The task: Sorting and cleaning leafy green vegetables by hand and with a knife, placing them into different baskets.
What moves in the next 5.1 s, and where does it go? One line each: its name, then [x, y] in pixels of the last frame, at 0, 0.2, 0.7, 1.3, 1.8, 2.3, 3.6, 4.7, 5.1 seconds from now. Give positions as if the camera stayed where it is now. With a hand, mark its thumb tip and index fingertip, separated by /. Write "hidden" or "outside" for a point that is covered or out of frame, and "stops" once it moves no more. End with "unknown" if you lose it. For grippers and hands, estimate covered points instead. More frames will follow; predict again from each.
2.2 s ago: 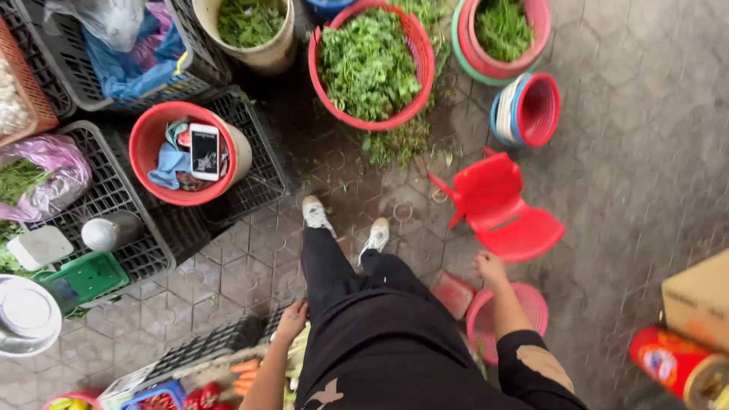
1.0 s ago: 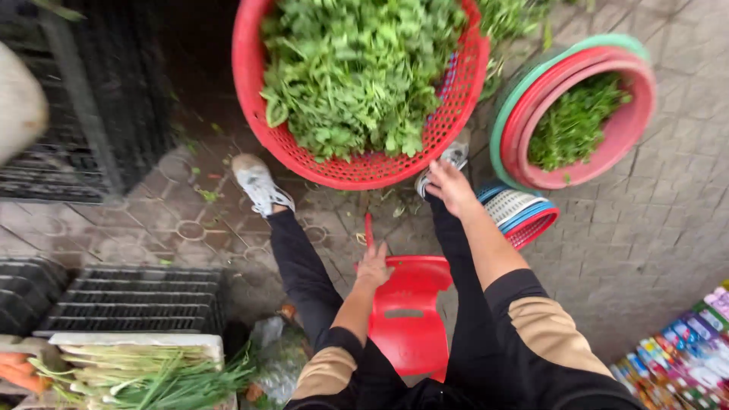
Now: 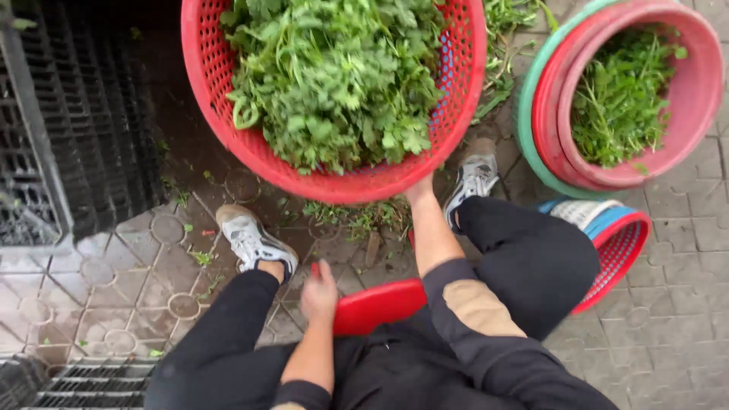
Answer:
small red plastic chair: [378, 307] [377, 299] [377, 299] [377, 299] [377, 299] [378, 278] [357, 277] stops
large red basket of greens: [334, 71] [328, 75] [282, 107] [289, 132] [294, 89] [289, 75] stops
large blue plastic basket: hidden hidden [453, 145] [475, 89] [503, 18] stops
wooden-handled knife: hidden hidden hidden hidden [402, 188] hidden [407, 123] [424, 173] [409, 160]
bunch of leafy greens: hidden hidden hidden hidden hidden hidden [333, 156] [259, 228] outside
left hand: [327, 261]/[321, 280] [287, 175]/[292, 166] [279, 224]/[259, 217] [252, 227]/[266, 221] [312, 176]/[307, 181] [373, 263]/[356, 262] [342, 162]/[338, 151] [263, 207]/[266, 198] outside
right hand: [407, 139]/[390, 136] [409, 153]/[400, 149] [455, 166]/[468, 166] [412, 200]/[417, 196] [394, 206]/[403, 205] [397, 157]/[402, 155] [372, 127]/[373, 131] [442, 137]/[420, 144] [279, 156]/[275, 150]

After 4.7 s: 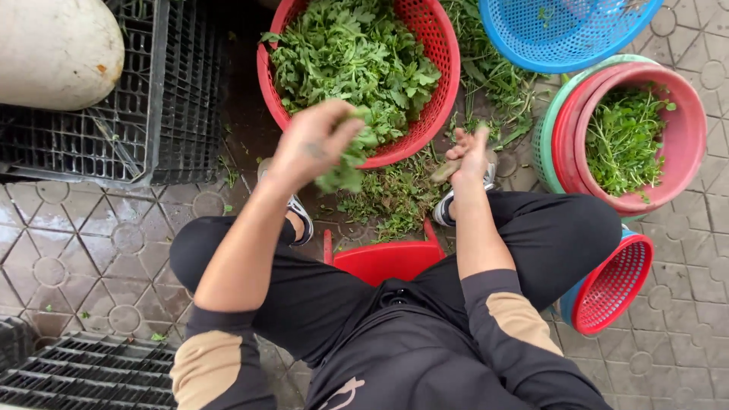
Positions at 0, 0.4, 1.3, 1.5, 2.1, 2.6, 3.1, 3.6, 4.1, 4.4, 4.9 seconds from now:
wooden-handled knife: [465, 159] [457, 142] [433, 91] [446, 113] [415, 190] [424, 176] [434, 159] [446, 138] [421, 186] [415, 182] [417, 170]
bunch of leafy greens: [347, 150] [186, 73] [295, 90] [393, 112] [386, 159] [375, 175] [228, 80] [377, 147] [383, 158] [380, 164] [205, 122]
left hand: [358, 129]/[358, 125] [206, 58]/[195, 46] [298, 79]/[301, 76] [385, 122]/[396, 100] [377, 156]/[385, 155] [360, 167]/[383, 164] [209, 48]/[219, 43] [411, 139]/[409, 124] [409, 137]/[404, 137] [407, 146]/[402, 145] [179, 72]/[175, 66]
right hand: [486, 126]/[463, 135] [334, 136]/[330, 133] [405, 76]/[409, 80] [419, 96]/[418, 97] [406, 152]/[401, 139] [399, 107]/[398, 112] [396, 91]/[400, 92] [408, 135]/[412, 127] [417, 146]/[419, 124] [418, 140]/[415, 128] [415, 132]/[411, 131]

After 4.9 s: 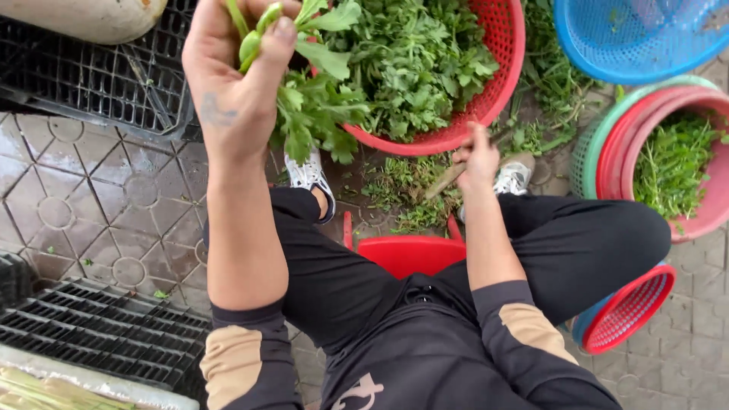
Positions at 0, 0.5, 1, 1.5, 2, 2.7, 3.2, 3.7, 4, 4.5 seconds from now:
wooden-handled knife: [465, 166] [462, 151] [459, 132] [470, 183] [457, 190] [432, 110] [454, 106] [484, 100] [497, 135] [488, 182]
bunch of leafy greens: [301, 85] [236, 72] [411, 127] [439, 128] [426, 134] [303, 80] [258, 51] [390, 121] [440, 144] [440, 146]
left hand: [286, 21]/[283, 13] [201, 12]/[210, 23] [436, 120]/[431, 99] [426, 126]/[434, 117] [416, 136]/[421, 127] [300, 29]/[295, 43] outside/[235, 7] [418, 88]/[418, 59] [474, 118]/[470, 111] [469, 134]/[463, 133]
right hand: [471, 126]/[466, 124] [369, 111]/[367, 99] [446, 104]/[450, 101] [477, 130]/[471, 111] [452, 140]/[454, 113] [424, 69]/[420, 61] [414, 59]/[418, 52] [458, 82]/[474, 85] [461, 121]/[474, 113] [497, 142]/[487, 123]

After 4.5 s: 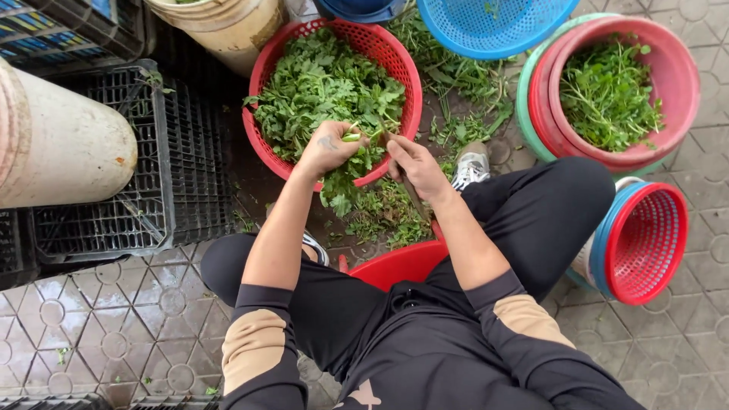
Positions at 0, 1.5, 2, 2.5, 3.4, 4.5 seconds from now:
wooden-handled knife: [404, 177] [403, 188] hidden hidden [349, 144] [345, 135]
right hand: [391, 143]/[380, 132] [415, 149]/[421, 157] unknown

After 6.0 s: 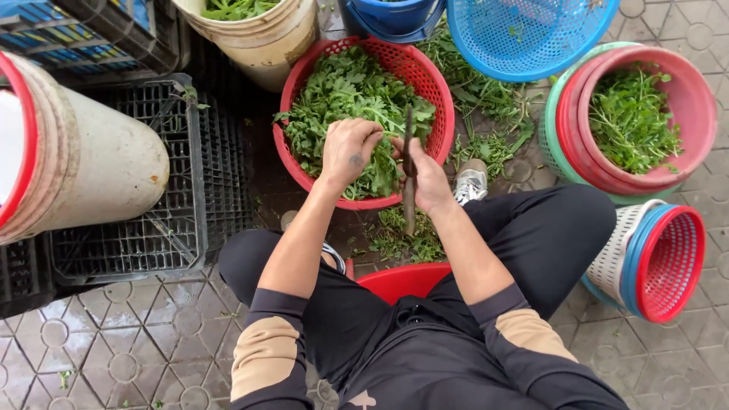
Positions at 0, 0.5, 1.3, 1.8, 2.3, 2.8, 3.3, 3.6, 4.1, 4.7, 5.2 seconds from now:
wooden-handled knife: [409, 165] [411, 179] [383, 112] [389, 168] [410, 183] [410, 181] [443, 185] [428, 172] [439, 196] [459, 171] [441, 171]
bunch of leafy greens: [385, 154] [393, 149] [265, 115] [365, 144] [354, 166] [374, 180] [380, 186] [372, 186] [370, 153] [354, 176] [305, 119]
left hand: [383, 134]/[381, 133] [396, 137]/[394, 136] [216, 118]/[220, 115] [356, 128]/[355, 128] [354, 136]/[357, 142] [372, 154]/[376, 156] [403, 183]/[396, 169] [397, 176]/[390, 167] [377, 169]/[378, 169] [350, 162]/[351, 158] [285, 85]/[290, 88]
right hand: [415, 137]/[391, 139] [411, 146]/[406, 131] [374, 118]/[387, 111] [371, 133]/[383, 125] [408, 142]/[393, 131] [397, 149]/[394, 131] [452, 137]/[440, 143] [399, 163]/[408, 153] [411, 160]/[417, 150] [466, 140]/[463, 141] [436, 151]/[437, 144]

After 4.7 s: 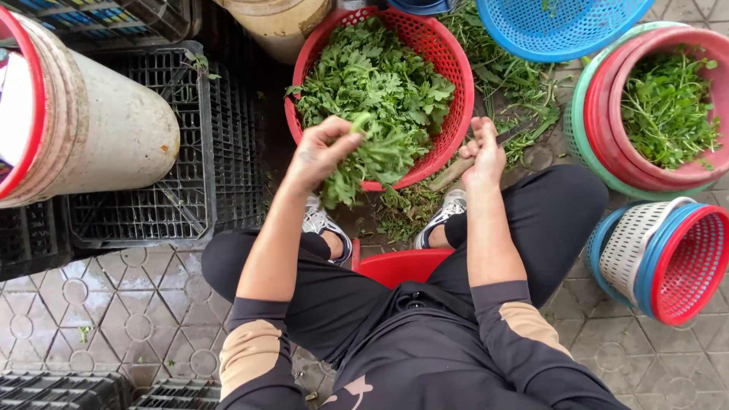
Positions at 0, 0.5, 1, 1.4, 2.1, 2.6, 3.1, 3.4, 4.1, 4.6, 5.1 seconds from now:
wooden-handled knife: [476, 154] [456, 154] [437, 154] [408, 155] [379, 150] [416, 154] [395, 166] [405, 153] [440, 110] [448, 121] [418, 151]
bunch of leafy greens: [364, 154] [316, 90] outside outside outside hidden hidden hidden hidden hidden hidden
leafy green sprig: hidden hidden hidden hidden hidden hidden hidden hidden [382, 115] [396, 105] [380, 111]
left hand: [362, 139]/[363, 135] [296, 52]/[302, 55] outside outside outside [296, 5]/[294, 27] [259, 90]/[248, 66] [275, 110]/[263, 94] [354, 126]/[350, 108] [380, 110]/[378, 102] [366, 103]/[362, 97]
right hand: [486, 121]/[482, 122] [453, 132]/[454, 124] [431, 131]/[429, 126] [400, 135]/[397, 133] [370, 131]/[366, 127] [416, 120]/[408, 121] [372, 149]/[373, 142] [350, 139]/[360, 128] [417, 108]/[421, 101] [426, 95]/[435, 89] [389, 129]/[391, 116]

